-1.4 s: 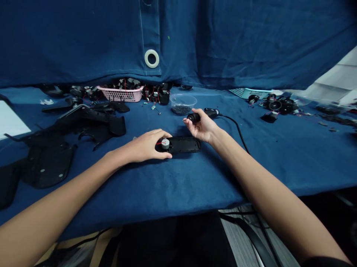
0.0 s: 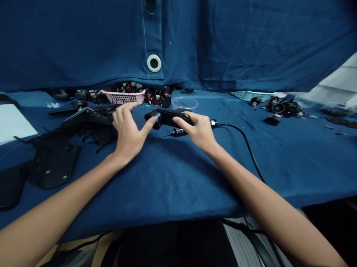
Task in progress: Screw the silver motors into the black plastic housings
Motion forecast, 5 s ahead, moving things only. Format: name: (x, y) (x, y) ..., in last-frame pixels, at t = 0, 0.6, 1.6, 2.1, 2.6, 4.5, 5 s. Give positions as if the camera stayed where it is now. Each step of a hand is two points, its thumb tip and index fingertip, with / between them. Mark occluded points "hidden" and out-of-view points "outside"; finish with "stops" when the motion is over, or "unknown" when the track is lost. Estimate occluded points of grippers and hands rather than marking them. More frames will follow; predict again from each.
black plastic housing with silver motor: (168, 119) (163, 124) (164, 129) (162, 125) (173, 109) hidden hidden
left hand: (155, 119)/(142, 106) (155, 126)/(150, 120) (155, 130)/(153, 125) (157, 128)/(153, 112) (161, 130)/(155, 106) (160, 133)/(164, 130) (160, 133)/(163, 132)
right hand: (174, 118)/(177, 125) (165, 128)/(164, 128) (166, 130)/(168, 134) (169, 127)/(166, 130) (172, 115)/(175, 104) unknown

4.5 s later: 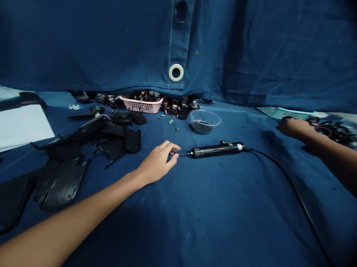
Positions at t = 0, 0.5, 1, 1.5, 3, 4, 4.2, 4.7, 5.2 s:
silver motor with round black base and wires: (336, 161) (336, 161) (310, 160) (250, 156) (203, 188) (201, 185) (202, 183) (201, 180) (201, 179)
left hand: (177, 155)/(181, 151) (177, 156)/(181, 153) (177, 157)/(181, 153) (179, 155)/(182, 147) (183, 162)/(187, 160) (184, 160)/(187, 160) (183, 160)/(186, 159) (180, 160)/(182, 161) (180, 159)/(179, 160)

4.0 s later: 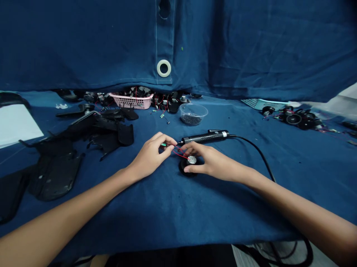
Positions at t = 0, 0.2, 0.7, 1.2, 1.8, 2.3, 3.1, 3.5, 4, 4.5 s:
silver motor with round black base and wires: (189, 165) (189, 163) (189, 161) (190, 161) (190, 162) (191, 173) (184, 174) (188, 164) stops
black plastic housing: (126, 134) (126, 134) (126, 134) (126, 134) (126, 134) (126, 131) (139, 124) (154, 154) (165, 165) (171, 170)
left hand: (173, 146)/(176, 145) (173, 145)/(176, 145) (171, 147)/(172, 147) (170, 146)/(170, 148) (173, 148)/(173, 148) (137, 132)/(126, 124) (144, 130)/(141, 116) (156, 161)/(167, 150) (166, 171)/(177, 167) (170, 174)/(180, 171)
right hand: (185, 170)/(181, 153) (186, 158)/(182, 143) (196, 129)/(195, 131) (203, 141)/(200, 143) (203, 145)/(198, 143) (193, 179)/(181, 161) (191, 189)/(185, 165) (194, 173)/(197, 160) (188, 166)/(186, 159) (187, 167)/(187, 162)

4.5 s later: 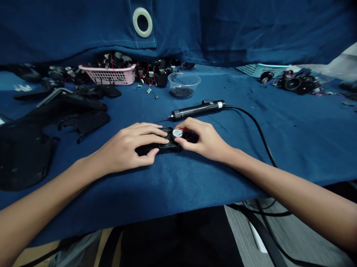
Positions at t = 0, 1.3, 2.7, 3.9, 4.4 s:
left hand: (156, 148)/(168, 144) (158, 148)/(170, 143) (147, 148)/(168, 142) (150, 147)/(171, 141) (152, 149)/(172, 143)
right hand: (176, 139)/(177, 134) (175, 142)/(171, 128) (174, 139)/(174, 132) (172, 143)/(171, 123) (175, 138)/(176, 133)

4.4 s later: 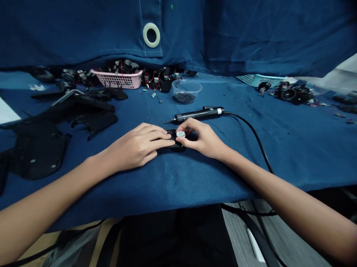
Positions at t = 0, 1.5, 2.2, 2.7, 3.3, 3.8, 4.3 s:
silver motor with round black base and wires: (180, 137) (186, 130) (188, 131) (187, 133) (180, 142) (176, 145) (179, 140)
black plastic housing: (165, 145) (167, 132) (168, 131) (168, 133) (163, 143) (160, 146) (162, 138)
left hand: (157, 148)/(175, 143) (161, 132)/(154, 139) (153, 129)/(153, 138) (154, 132)/(150, 141) (159, 136)/(162, 135) (157, 145)/(158, 148) (147, 114)/(148, 123)
right hand: (178, 139)/(179, 134) (186, 135)/(185, 127) (186, 135)/(187, 129) (185, 137)/(186, 130) (181, 144)/(179, 138) (178, 146)/(175, 139) (179, 144)/(178, 136)

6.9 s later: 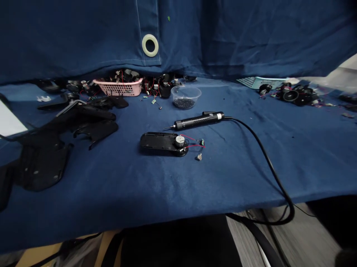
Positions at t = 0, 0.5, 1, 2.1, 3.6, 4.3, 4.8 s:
black electric screwdriver: (198, 120) (198, 120) (198, 120) (219, 108) (236, 90) (228, 99) (226, 104)
silver motor with round black base and wires: (180, 143) (182, 143) (185, 150) (156, 146) (163, 137) hidden hidden
black plastic housing: (163, 145) (170, 144) (170, 150) (168, 157) (179, 136) stops

